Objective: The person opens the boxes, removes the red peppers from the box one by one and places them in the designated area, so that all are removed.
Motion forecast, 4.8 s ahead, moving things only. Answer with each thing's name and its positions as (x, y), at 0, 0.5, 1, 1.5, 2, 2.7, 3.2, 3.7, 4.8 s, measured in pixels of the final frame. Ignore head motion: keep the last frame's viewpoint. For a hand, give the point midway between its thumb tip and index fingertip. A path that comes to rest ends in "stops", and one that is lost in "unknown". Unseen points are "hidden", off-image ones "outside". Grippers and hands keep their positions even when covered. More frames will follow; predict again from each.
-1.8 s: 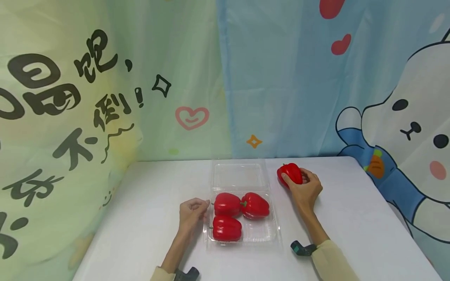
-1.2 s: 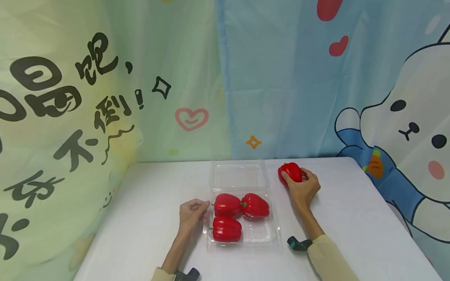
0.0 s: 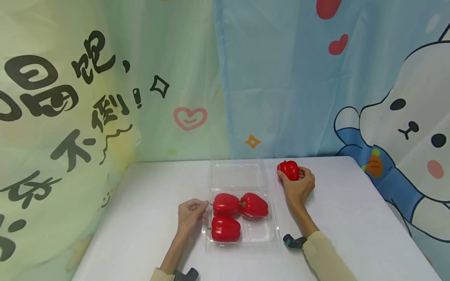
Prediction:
right hand: (294, 168) (294, 169) (297, 168) (288, 168) (273, 181) (261, 193) (259, 198) (258, 201) (257, 203)

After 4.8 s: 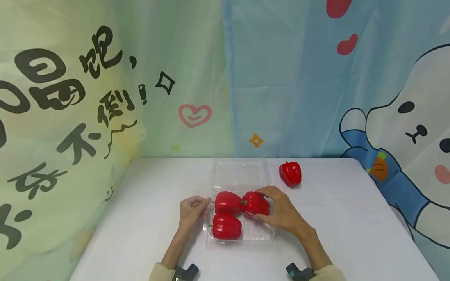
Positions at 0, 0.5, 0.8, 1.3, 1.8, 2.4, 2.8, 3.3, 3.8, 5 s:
red bell pepper: (256, 205) (256, 204) (256, 203) (256, 204) (257, 203) (257, 203) (258, 202) (259, 200) (260, 200) (262, 197)
right hand: (259, 203) (259, 203) (259, 203) (258, 202) (259, 201) (259, 201) (258, 200) (261, 198) (262, 197) (263, 194)

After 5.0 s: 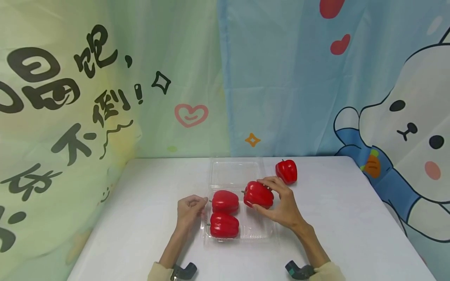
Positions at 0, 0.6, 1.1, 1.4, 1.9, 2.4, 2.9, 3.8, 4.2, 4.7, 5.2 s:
red bell pepper: (259, 195) (258, 196) (259, 195) (261, 194) (263, 193) (265, 193) (269, 191) (276, 191) (280, 190) (282, 189) (284, 189)
right hand: (260, 192) (260, 193) (261, 193) (262, 192) (265, 191) (268, 190) (272, 188) (278, 187) (282, 186) (283, 186) (286, 186)

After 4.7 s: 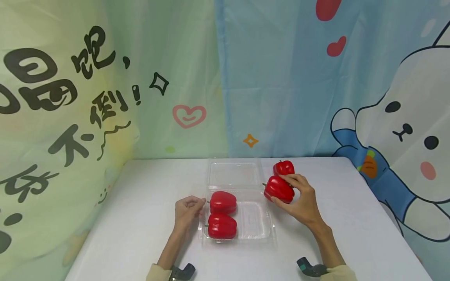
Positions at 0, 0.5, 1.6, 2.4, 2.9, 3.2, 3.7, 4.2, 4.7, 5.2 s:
red bell pepper: (279, 190) (281, 190) (287, 189) (294, 189) (296, 188) (299, 188) (302, 189) (306, 190) (309, 190) (310, 191)
right hand: (281, 186) (283, 186) (290, 185) (297, 184) (299, 184) (301, 184) (305, 185) (309, 186) (312, 186) (313, 186)

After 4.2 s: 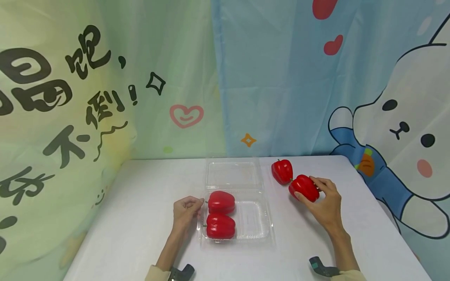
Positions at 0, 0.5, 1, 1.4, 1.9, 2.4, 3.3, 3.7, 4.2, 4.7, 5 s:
red bell pepper: (304, 189) (307, 189) (308, 189) (308, 188) (308, 185) (311, 182) (306, 173) stops
right hand: (307, 184) (310, 185) (311, 185) (311, 184) (313, 180) (317, 177) (313, 168) (313, 167) stops

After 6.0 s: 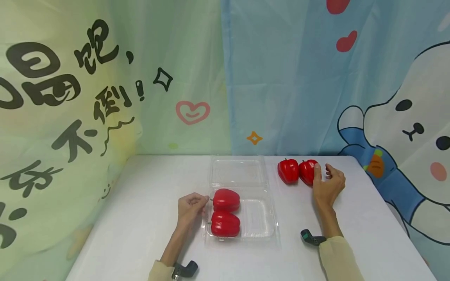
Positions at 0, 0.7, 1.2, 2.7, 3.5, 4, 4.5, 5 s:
right hand: (324, 163) (315, 159) (296, 166) (252, 193) (235, 210) (231, 217) stops

